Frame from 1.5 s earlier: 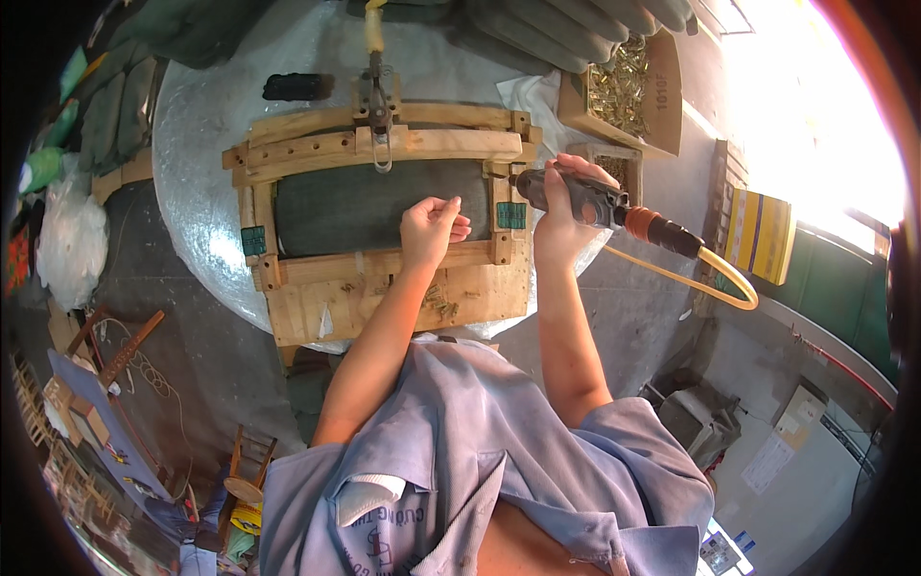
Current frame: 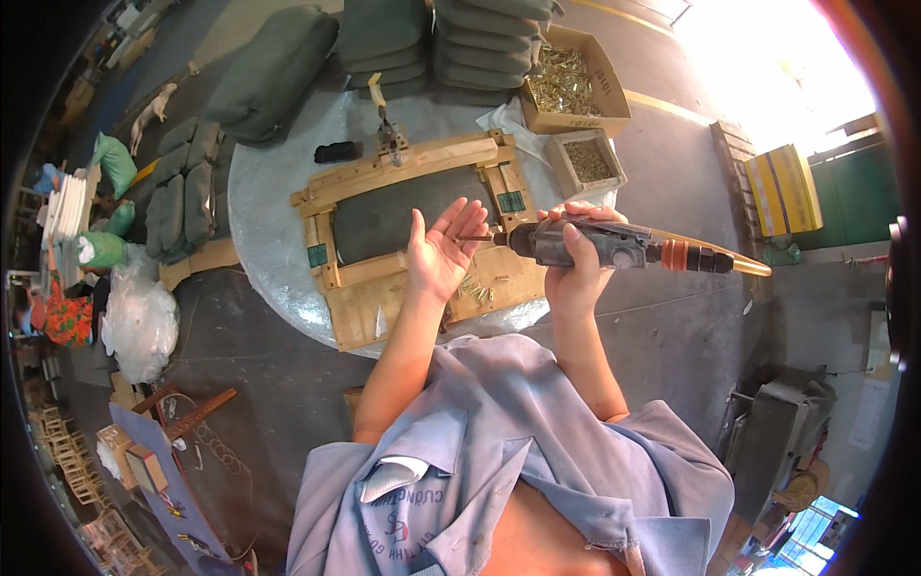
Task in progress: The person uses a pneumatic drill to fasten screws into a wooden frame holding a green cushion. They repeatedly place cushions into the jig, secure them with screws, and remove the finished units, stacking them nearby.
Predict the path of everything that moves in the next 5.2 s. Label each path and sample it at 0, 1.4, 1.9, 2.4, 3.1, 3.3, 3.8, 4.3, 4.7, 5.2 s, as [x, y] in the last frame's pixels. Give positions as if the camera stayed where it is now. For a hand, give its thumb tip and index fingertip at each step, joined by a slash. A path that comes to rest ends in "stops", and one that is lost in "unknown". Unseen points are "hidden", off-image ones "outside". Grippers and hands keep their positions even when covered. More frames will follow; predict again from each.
pneumatic drill: [593, 243] [446, 217] [347, 185] [343, 176] [340, 174] [334, 176] [321, 179] [319, 161] [333, 223] [344, 241]
left hand: [414, 208]/[463, 200] [370, 243]/[373, 236] [348, 244]/[348, 220] [350, 244]/[350, 223] [354, 248]/[355, 225] [355, 249]/[354, 225] [358, 252]/[356, 228] [303, 237]/[316, 235] [274, 247]/[307, 227] [303, 243]/[327, 232]
right hand: [569, 230]/[595, 209] [417, 200]/[446, 178] [322, 181]/[333, 161] [319, 181]/[324, 166] [317, 179]/[323, 164] [312, 183]/[318, 166] [301, 188]/[307, 170] [298, 174]/[300, 164] [308, 215]/[329, 187] [319, 232]/[336, 201]

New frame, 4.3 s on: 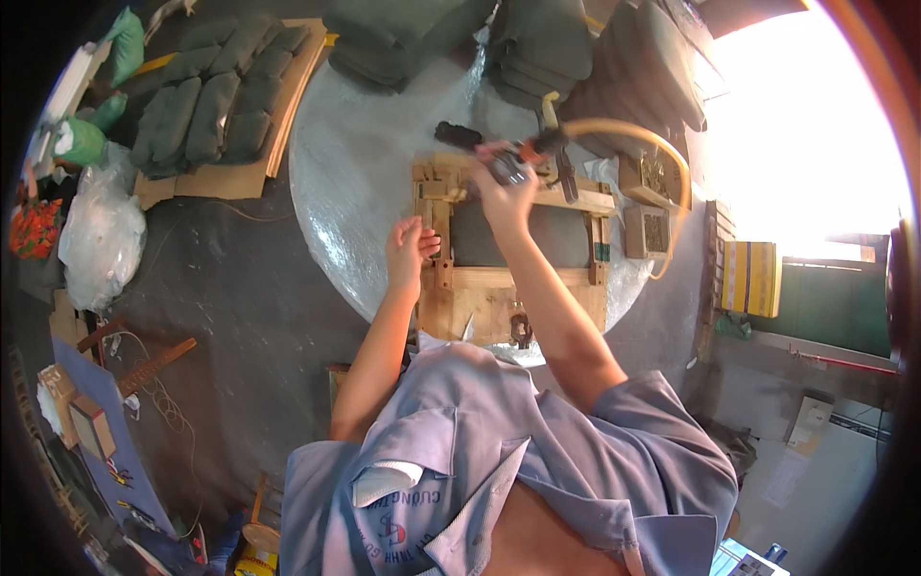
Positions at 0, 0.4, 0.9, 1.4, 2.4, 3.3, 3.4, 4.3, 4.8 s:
pneumatic drill: [512, 164] [617, 314] [626, 356] [630, 348] [589, 239] [548, 185] [534, 178] [489, 170] [645, 290]
left hand: [413, 218]/[419, 219] [391, 224]/[435, 214] [441, 235]/[469, 232] [453, 245]/[461, 233] [455, 231]/[451, 226] [452, 229]/[427, 213] [451, 227]/[412, 203] [449, 241]/[411, 220] [445, 232]/[413, 213]
right hand: [476, 163]/[484, 153] [570, 250]/[595, 233] [572, 269]/[601, 251] [579, 269]/[608, 251] [558, 234]/[586, 222] [526, 201]/[551, 190] [510, 193]/[536, 185] [455, 205]/[474, 188] [652, 281]/[652, 279]

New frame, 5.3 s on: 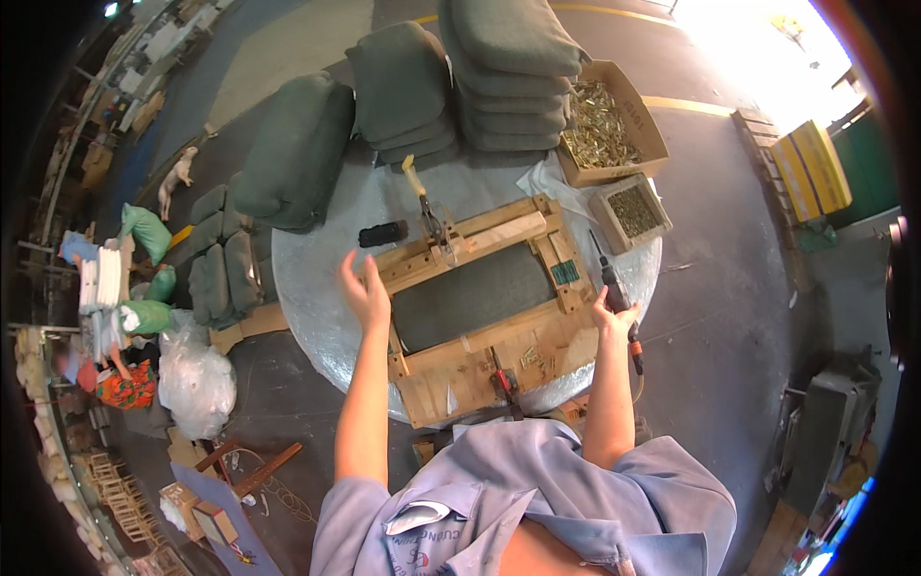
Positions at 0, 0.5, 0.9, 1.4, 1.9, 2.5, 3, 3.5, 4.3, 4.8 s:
pneumatic drill: [614, 292] [608, 263] [596, 287] stops
wooden crossbar: [463, 249] [463, 249] [463, 249] [463, 249] [463, 249] [467, 255] [439, 229] [391, 293] [329, 324] [212, 277]
green cushion: [472, 297] [472, 297] [472, 297] [472, 297] [472, 297] [486, 300] [483, 286] [478, 296] [440, 332] [276, 344]
yellow-handled toggle clamp: [432, 219] [419, 206] stops
left hand: [370, 256]/[354, 251] [358, 104]/[379, 116] [407, 295]/[408, 302] [462, 355]/[449, 337] [467, 362]/[462, 340] [451, 283]/[433, 258] [428, 252]/[409, 240] [374, 341]/[355, 333] [343, 318]/[334, 320] [334, 341]/[371, 314]
right hand: [641, 301]/[621, 290] [624, 274]/[600, 271] [604, 277]/[586, 277] [478, 373]/[483, 369] [502, 381]/[506, 381] [515, 274]/[515, 282] [512, 286]/[517, 296] [504, 278]/[521, 289] [467, 402]/[497, 382] [314, 417]/[320, 395]

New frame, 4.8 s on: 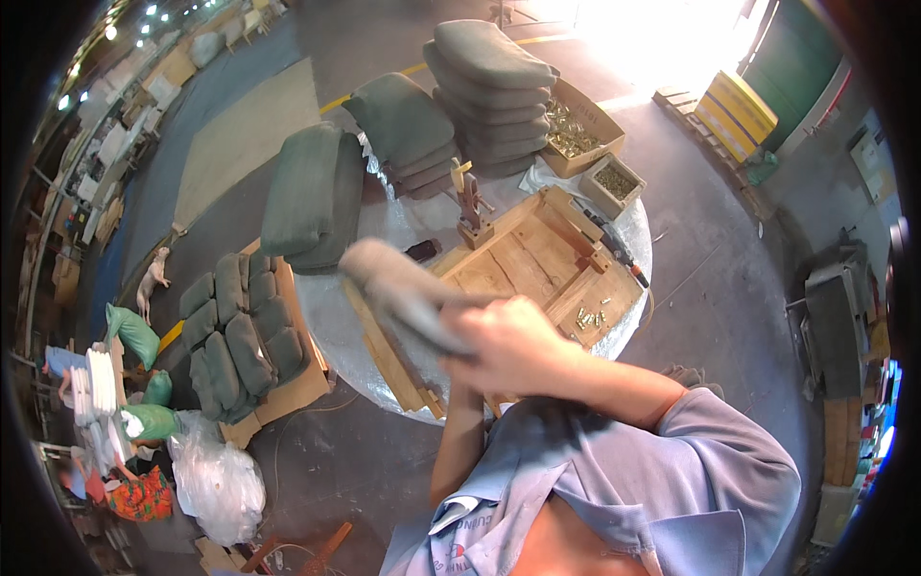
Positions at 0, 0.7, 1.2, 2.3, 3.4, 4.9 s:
green cushion: [410, 295] [338, 146] [300, 185] [338, 201] stops
green cushion: [399, 118] [401, 110] [402, 104] [552, 287] [538, 258] [500, 294]
left hand: [425, 330]/[447, 305] [375, 168]/[388, 165] [306, 237]/[307, 248] [463, 388]/[446, 369] [524, 354]/[520, 358] [547, 230]/[531, 221]
right hand: [464, 362]/[467, 334] [448, 165]/[431, 170] [425, 119]/[430, 135] [557, 296]/[519, 275] [615, 226]/[604, 226] [562, 228]/[570, 228]

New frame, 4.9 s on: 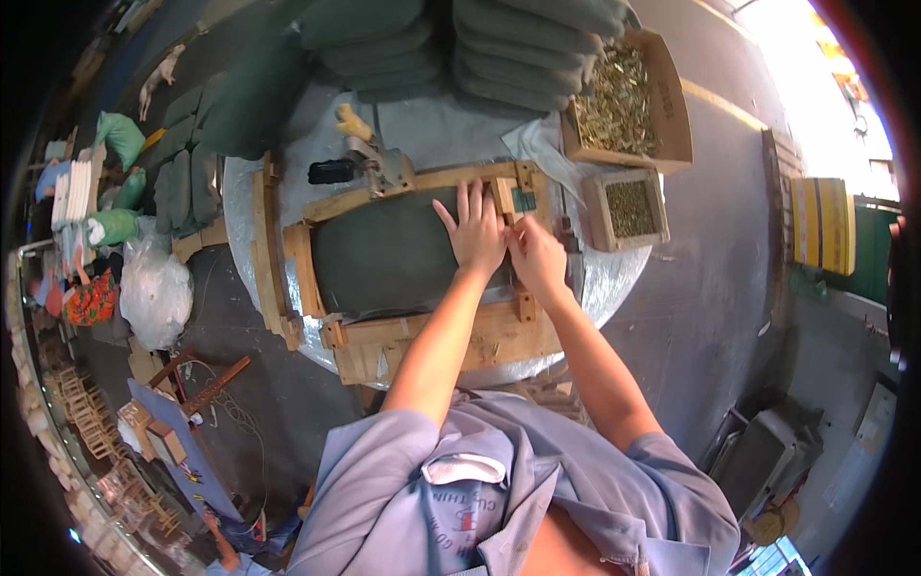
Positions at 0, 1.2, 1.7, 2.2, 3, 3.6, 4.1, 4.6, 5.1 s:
red-handled toggle clamp: [437, 361] [437, 361] [452, 359] [455, 343] [438, 362] [434, 350] [439, 357] [432, 338] [434, 355]
left hand: [498, 211]/[487, 189] [342, 187]/[338, 185] [422, 329]/[423, 308] [405, 331]/[408, 311] [417, 312]/[412, 273] [419, 317]/[418, 277] [416, 309]/[415, 270] [411, 313]/[412, 274] [337, 221]/[327, 197]
right hand: [513, 224]/[526, 229] [488, 180]/[494, 165] [447, 387]/[461, 380] [452, 375]/[460, 366] [444, 383]/[449, 389] [441, 340]/[448, 342] [444, 341]/[442, 341] [428, 319]/[437, 323] [484, 237]/[493, 238]

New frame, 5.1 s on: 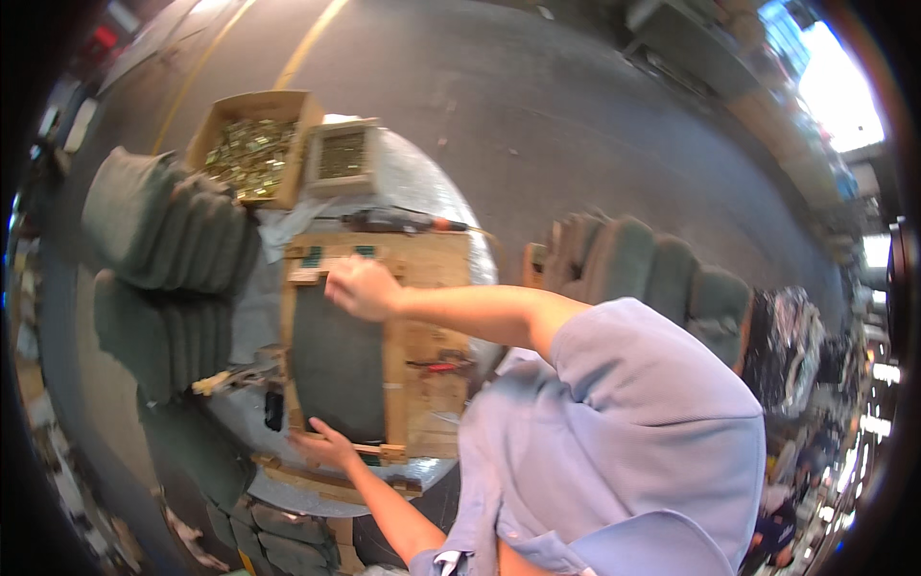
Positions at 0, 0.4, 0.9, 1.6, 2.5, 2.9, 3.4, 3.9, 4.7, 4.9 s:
wooden crossbar: [309, 484] [309, 484] [309, 484] [309, 484] [363, 517] [341, 462] [309, 366] [310, 361] [319, 381] [320, 381]
yellow-handled toggle clamp: [247, 377] [247, 377] [247, 377] [247, 377] [247, 377] [245, 364] [250, 356] [253, 345] [271, 324] [279, 321]
left hand: [315, 418]/[296, 421] [329, 421]/[311, 425] [297, 407]/[298, 411] [295, 406]/[288, 407] [362, 534]/[361, 503] [371, 475]/[345, 481] [323, 347]/[298, 347] [329, 358]/[310, 367] [332, 357]/[314, 368] [335, 357]/[317, 367]
right hand: [336, 300]/[342, 291] [325, 291]/[301, 281] [289, 302]/[286, 293] [329, 327]/[312, 318] [370, 359]/[362, 343] [202, 392]/[195, 371] [208, 378]/[209, 366] [205, 375]/[204, 361] [206, 362]/[226, 339] [223, 349]/[235, 344]

